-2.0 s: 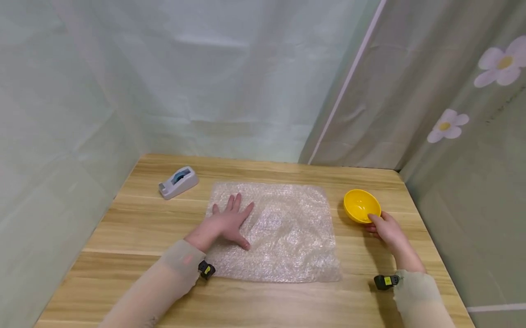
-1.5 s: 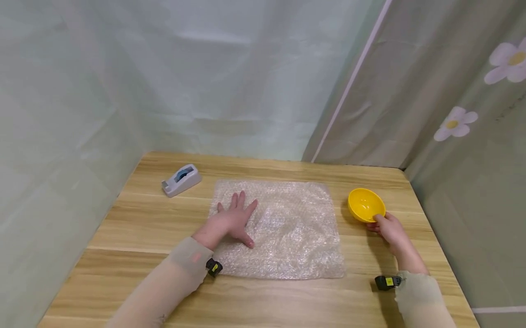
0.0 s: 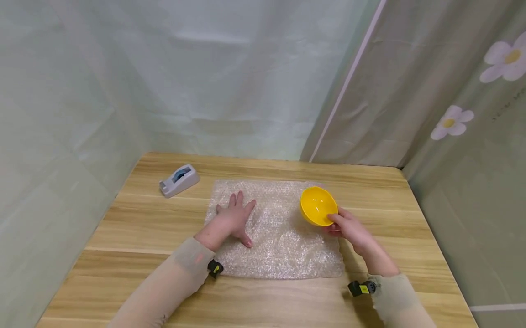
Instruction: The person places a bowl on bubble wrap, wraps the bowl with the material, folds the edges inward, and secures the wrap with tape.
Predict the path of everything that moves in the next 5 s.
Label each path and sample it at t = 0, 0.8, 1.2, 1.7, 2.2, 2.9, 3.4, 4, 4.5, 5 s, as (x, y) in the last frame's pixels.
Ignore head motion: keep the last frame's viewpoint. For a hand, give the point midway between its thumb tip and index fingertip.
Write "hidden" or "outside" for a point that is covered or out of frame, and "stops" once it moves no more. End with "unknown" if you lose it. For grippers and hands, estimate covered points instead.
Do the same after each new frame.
yellow bowl: (319, 206) (291, 210) (281, 214) (278, 216) stops
right hand: (318, 216) (291, 217) (282, 219) (279, 220) (278, 221) (278, 221) (282, 214) (308, 250) (318, 274) (324, 267)

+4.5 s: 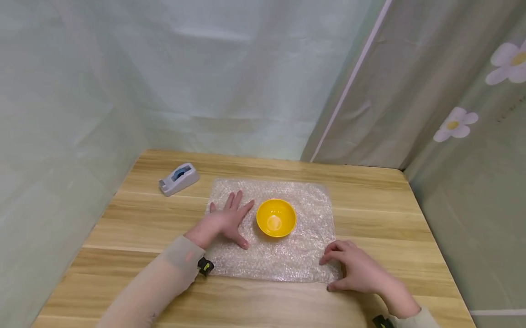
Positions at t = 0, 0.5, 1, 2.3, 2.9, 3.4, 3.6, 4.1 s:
right hand: (316, 278) (322, 271) (324, 264) (318, 252) (291, 235) (272, 216) (271, 210) (274, 210)

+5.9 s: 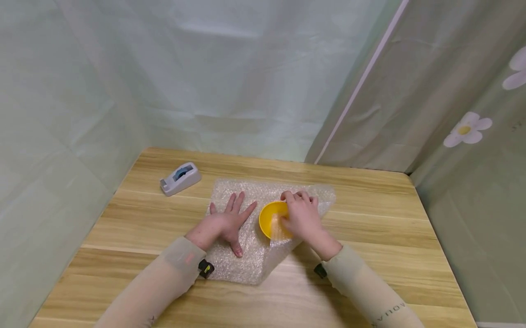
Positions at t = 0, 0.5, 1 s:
left hand: (240, 229) (239, 228) (260, 213)

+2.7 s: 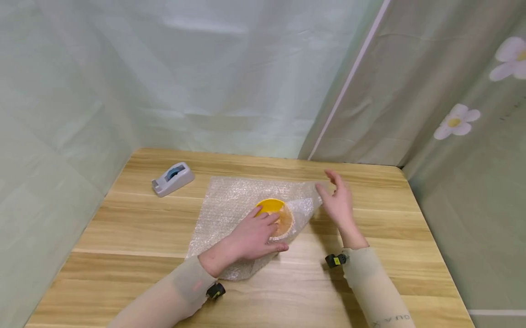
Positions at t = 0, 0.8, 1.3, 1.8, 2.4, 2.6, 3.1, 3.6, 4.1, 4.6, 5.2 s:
clear bubble wrap sheet: (257, 226) (256, 226) (257, 226) (256, 225) (254, 222) (253, 222) (249, 224) stops
left hand: (274, 238) (273, 239) (274, 239) (275, 238) (271, 240) (272, 241) (270, 242) (268, 245) (267, 244) (267, 243) (263, 244)
right hand: (311, 178) (318, 193) (319, 185) (306, 182) (291, 193) (285, 197) (278, 206) (270, 219) (264, 220) (263, 224) (266, 228)

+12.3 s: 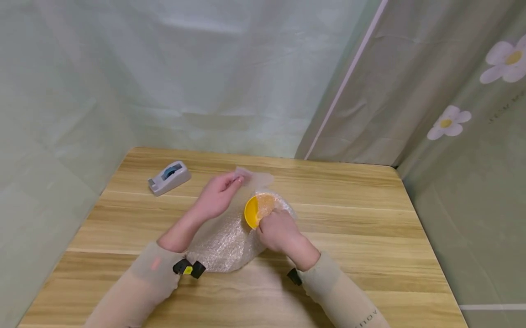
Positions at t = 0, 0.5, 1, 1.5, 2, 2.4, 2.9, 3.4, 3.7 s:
left hand: (237, 178) (246, 191) (253, 207) (257, 209) (256, 211) (256, 221) (261, 236) (262, 237) (258, 239)
right hand: (255, 232) (255, 231) (253, 229) (253, 230) (249, 225) (258, 226) (258, 211) (259, 223) (260, 225)

